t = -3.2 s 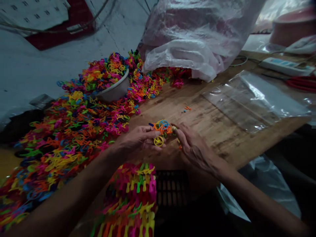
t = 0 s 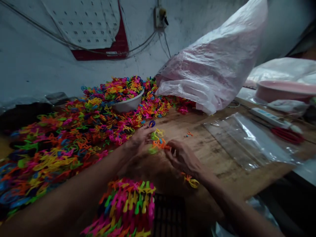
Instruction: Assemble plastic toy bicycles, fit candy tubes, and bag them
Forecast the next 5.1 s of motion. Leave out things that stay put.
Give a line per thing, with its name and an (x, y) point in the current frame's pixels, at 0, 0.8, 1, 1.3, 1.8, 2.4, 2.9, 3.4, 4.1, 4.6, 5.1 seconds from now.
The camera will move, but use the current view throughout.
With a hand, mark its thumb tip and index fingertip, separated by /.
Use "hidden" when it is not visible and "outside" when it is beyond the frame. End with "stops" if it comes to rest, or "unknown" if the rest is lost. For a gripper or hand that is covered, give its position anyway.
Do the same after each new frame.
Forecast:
yellow toy bicycle with a purple wheel: (156, 131) (158, 130) (157, 129) (155, 130) (157, 133) (161, 137) (161, 138) (163, 140) (170, 141) (174, 140) (177, 138)
orange toy bicycle with green and blue wheels: (158, 145) (171, 141) (169, 142) (169, 143) (169, 145) (168, 151) (166, 152) (167, 155) (180, 153) (172, 156) (179, 157)
left hand: (157, 130)/(159, 130) (157, 131)/(157, 129) (156, 131)/(158, 129) (156, 133)/(157, 131) (160, 137)/(158, 134) (168, 145)/(165, 135) (170, 148)/(167, 137) (167, 151)/(168, 137) (176, 150)/(175, 141) (170, 151)/(173, 151) (175, 151)/(176, 147)
right hand: (172, 147)/(170, 149) (175, 143)/(171, 142) (176, 143)/(175, 141) (177, 144)/(176, 142) (173, 144)/(168, 142) (174, 153)/(169, 141) (173, 151)/(169, 146) (174, 164)/(175, 148) (178, 159)/(181, 148) (185, 165)/(182, 153) (183, 168)/(187, 153)

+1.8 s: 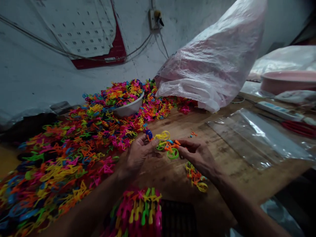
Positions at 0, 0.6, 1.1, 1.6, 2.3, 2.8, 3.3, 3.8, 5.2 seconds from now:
yellow toy bicycle with a purple wheel: (159, 137) (163, 141) (164, 142) (165, 144) (174, 145) (177, 144) (180, 142) (182, 144) (184, 163)
orange toy bicycle with green and blue wheels: (172, 148) (171, 155) (169, 156) (171, 160) (184, 157) (177, 160) (184, 162) (183, 165) (203, 185)
left hand: (162, 141)/(160, 137) (171, 149)/(168, 138) (173, 152)/(170, 140) (171, 155)/(170, 140) (180, 153)/(178, 143) (174, 155)/(177, 155) (179, 155)/(180, 151) (182, 157)/(184, 156) (191, 179)/(188, 168)
right hand: (176, 147)/(171, 146) (179, 156)/(172, 145) (178, 154)/(173, 150) (179, 169)/(179, 152) (183, 164)/(186, 152) (190, 169)/(186, 157) (189, 173)/(192, 157) (193, 174)/(188, 156) (204, 194)/(203, 169)

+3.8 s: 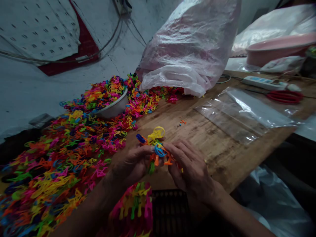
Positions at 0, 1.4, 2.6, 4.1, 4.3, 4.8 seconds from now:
yellow toy bicycle with a purple wheel: (153, 136) (152, 154) (163, 158) (177, 142) (176, 142) (180, 142)
orange toy bicycle with green and blue wheels: (160, 157) (181, 173) (190, 182) (193, 156) (191, 155) (190, 157)
left hand: (159, 150)/(161, 148) (168, 170)/(166, 159) (173, 171)/(171, 163) (195, 150)/(192, 143) (190, 148)/(188, 144) (186, 152)/(182, 142)
right hand: (173, 163)/(163, 147) (184, 181)/(180, 157) (187, 166)/(181, 169) (194, 166)/(195, 145) (200, 161)/(193, 144) (203, 158)/(195, 145)

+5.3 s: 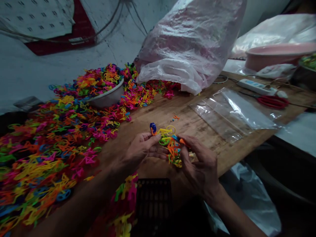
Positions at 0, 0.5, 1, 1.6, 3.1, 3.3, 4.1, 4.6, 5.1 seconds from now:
yellow toy bicycle with a purple wheel: (161, 132) (158, 132) (159, 134) (163, 136) (161, 135) (162, 136) (160, 146) (159, 143) (151, 139)
orange toy bicycle with green and blue wheels: (174, 145) (173, 141) (177, 145) (182, 142) (171, 143) (168, 148) (170, 162) (182, 190) (182, 190)
left hand: (164, 137)/(165, 139) (160, 137)/(161, 139) (161, 138)/(158, 138) (163, 136)/(163, 135) (161, 136)/(163, 140) (162, 131)/(164, 139) (166, 147)/(164, 150) (160, 141)/(159, 140) (149, 137)/(149, 137)
right hand: (184, 148)/(178, 138) (171, 144)/(171, 135) (176, 150)/(173, 141) (171, 140)/(166, 135) (172, 146)/(167, 141) (175, 142)/(171, 143) (172, 149)/(166, 140) (187, 138)/(183, 136) (195, 144)/(190, 140)

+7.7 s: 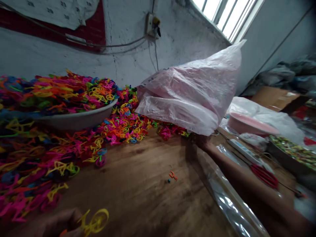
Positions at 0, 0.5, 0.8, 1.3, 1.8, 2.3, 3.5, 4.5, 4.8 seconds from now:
yellow toy bicycle with a purple wheel: hidden hidden hidden outside (104, 234) outside outside outside outside
candy tube: hidden hidden hidden (147, 192) outside stops
candy tube: hidden hidden hidden (166, 186) (177, 197) (191, 210) stops

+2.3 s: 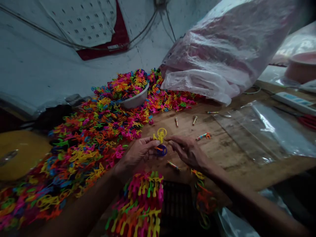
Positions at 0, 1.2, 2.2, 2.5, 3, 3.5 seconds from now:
orange toy bicycle with yellow and blue wheels: (198, 176) (198, 176) (198, 176) (198, 176) (198, 176) (204, 142)
yellow toy bicycle with a purple wheel: (160, 142) (177, 142) (203, 148) (227, 161) (223, 156) (223, 156)
candy tube: (173, 166) (173, 166) (173, 166) (173, 166) (177, 154) hidden
candy tube: hidden (190, 149) (220, 157) (238, 169) stops
left hand: (161, 143)/(162, 142) (182, 150)/(184, 149) (198, 158)/(195, 154) (182, 163)/(179, 164) (183, 157)/(180, 158) (192, 145)/(190, 141)
right hand: (171, 143)/(165, 141) (191, 151)/(188, 150) (219, 159)/(214, 152) (240, 172)/(237, 168) (208, 170)/(204, 166) (200, 153)/(200, 153)

